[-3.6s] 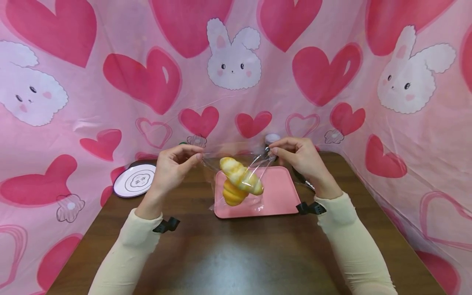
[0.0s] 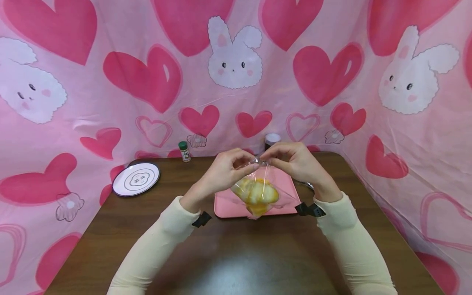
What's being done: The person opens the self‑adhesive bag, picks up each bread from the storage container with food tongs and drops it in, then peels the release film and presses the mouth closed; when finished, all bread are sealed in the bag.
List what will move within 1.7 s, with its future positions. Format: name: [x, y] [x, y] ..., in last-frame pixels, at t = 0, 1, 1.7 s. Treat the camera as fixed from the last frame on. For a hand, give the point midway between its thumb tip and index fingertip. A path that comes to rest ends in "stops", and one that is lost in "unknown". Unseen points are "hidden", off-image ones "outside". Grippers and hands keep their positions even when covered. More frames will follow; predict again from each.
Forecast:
clear plastic bag with bread: [256, 189] [250, 183] [235, 178]
left hand: [257, 167] [221, 179] [198, 170]

